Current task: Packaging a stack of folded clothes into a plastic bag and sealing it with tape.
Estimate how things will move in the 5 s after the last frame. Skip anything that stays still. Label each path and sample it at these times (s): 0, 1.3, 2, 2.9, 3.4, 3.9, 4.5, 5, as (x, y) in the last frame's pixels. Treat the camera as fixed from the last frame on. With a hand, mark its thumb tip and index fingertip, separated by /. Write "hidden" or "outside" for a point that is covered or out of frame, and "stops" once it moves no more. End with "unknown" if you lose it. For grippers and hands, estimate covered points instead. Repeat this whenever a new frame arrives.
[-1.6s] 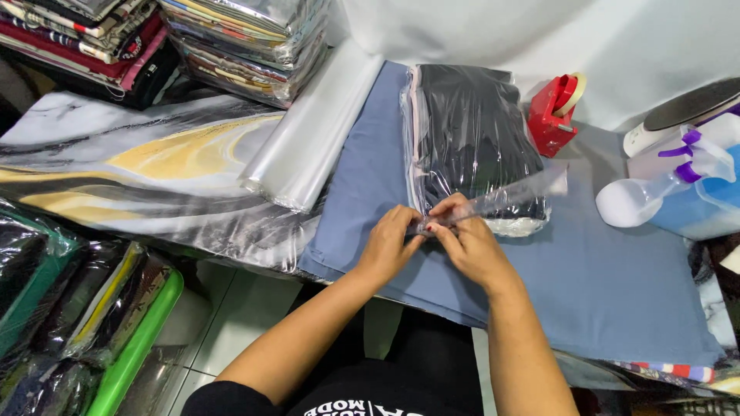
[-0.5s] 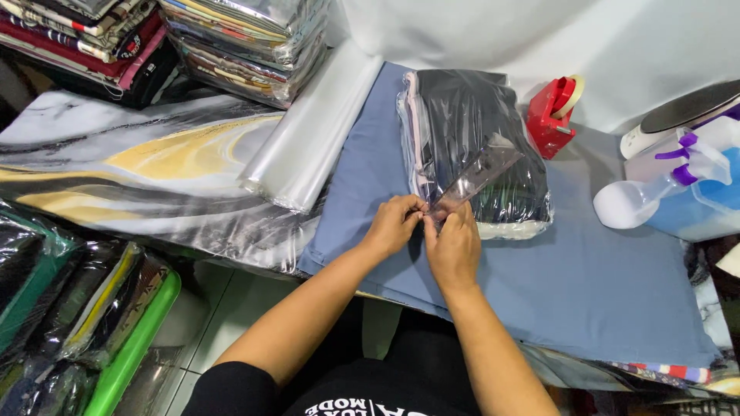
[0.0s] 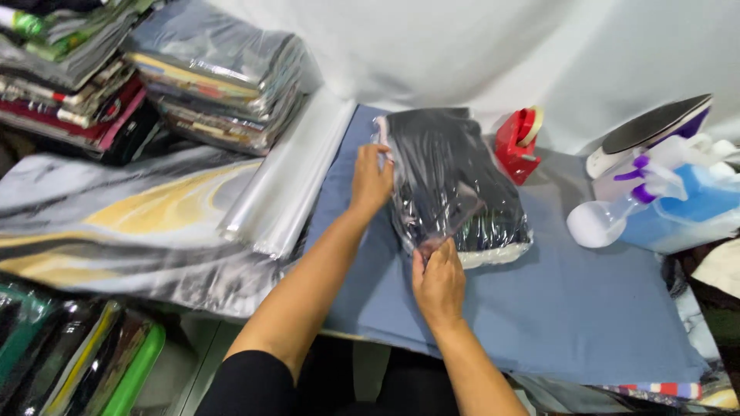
stack of dark folded clothes in clear plastic bag: (453, 185) (399, 167) (387, 167) (381, 166) (383, 165) (380, 166) stops
clear plastic ruler: (451, 222) (517, 151) (503, 135) (490, 126) (486, 126) (486, 126) (485, 122) (486, 120)
left hand: (389, 165)/(388, 151) (347, 192)/(315, 182) (472, 192)/(472, 180) (463, 191)/(466, 174) (462, 192)/(465, 174) (461, 192)/(464, 174) (458, 189)/(462, 171) (457, 188)/(460, 171)
right hand: (416, 252)/(433, 244) (473, 208)/(488, 196) (468, 201)/(483, 186) (480, 186)/(480, 154) (486, 158)/(485, 154) (515, 151)/(515, 159) (528, 154)/(525, 156) (501, 175)/(501, 176)

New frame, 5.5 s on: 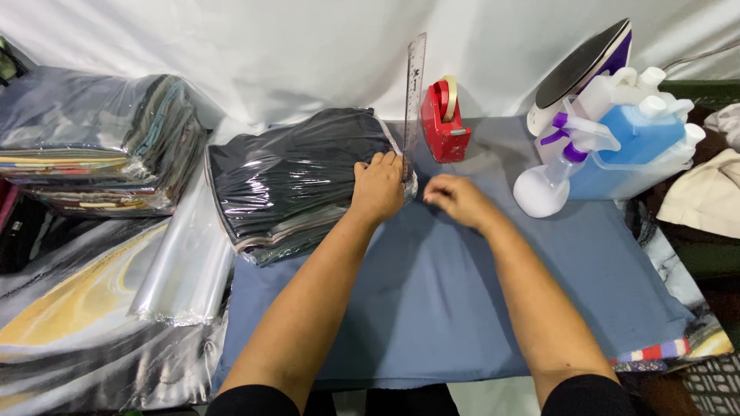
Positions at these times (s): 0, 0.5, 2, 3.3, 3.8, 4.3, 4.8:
right hand: (431, 192)/(432, 194) (404, 197)/(410, 193) (469, 139)/(467, 141) (404, 200)/(414, 197) (404, 193)/(425, 179) (463, 118)/(458, 123) (464, 126)/(466, 124)

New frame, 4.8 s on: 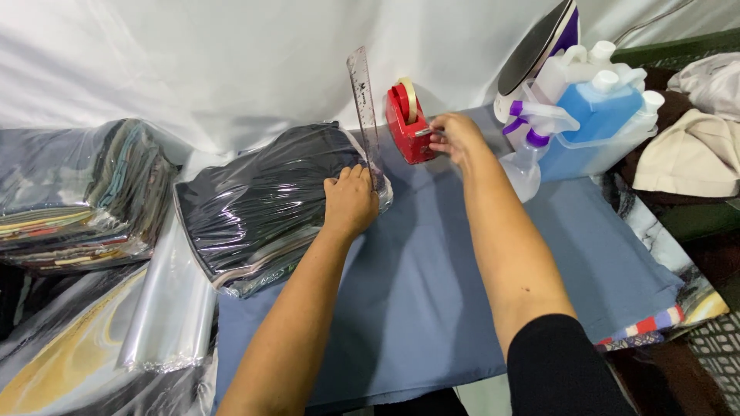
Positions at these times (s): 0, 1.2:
right hand: (432, 125)/(434, 123) (380, 201)/(387, 199)

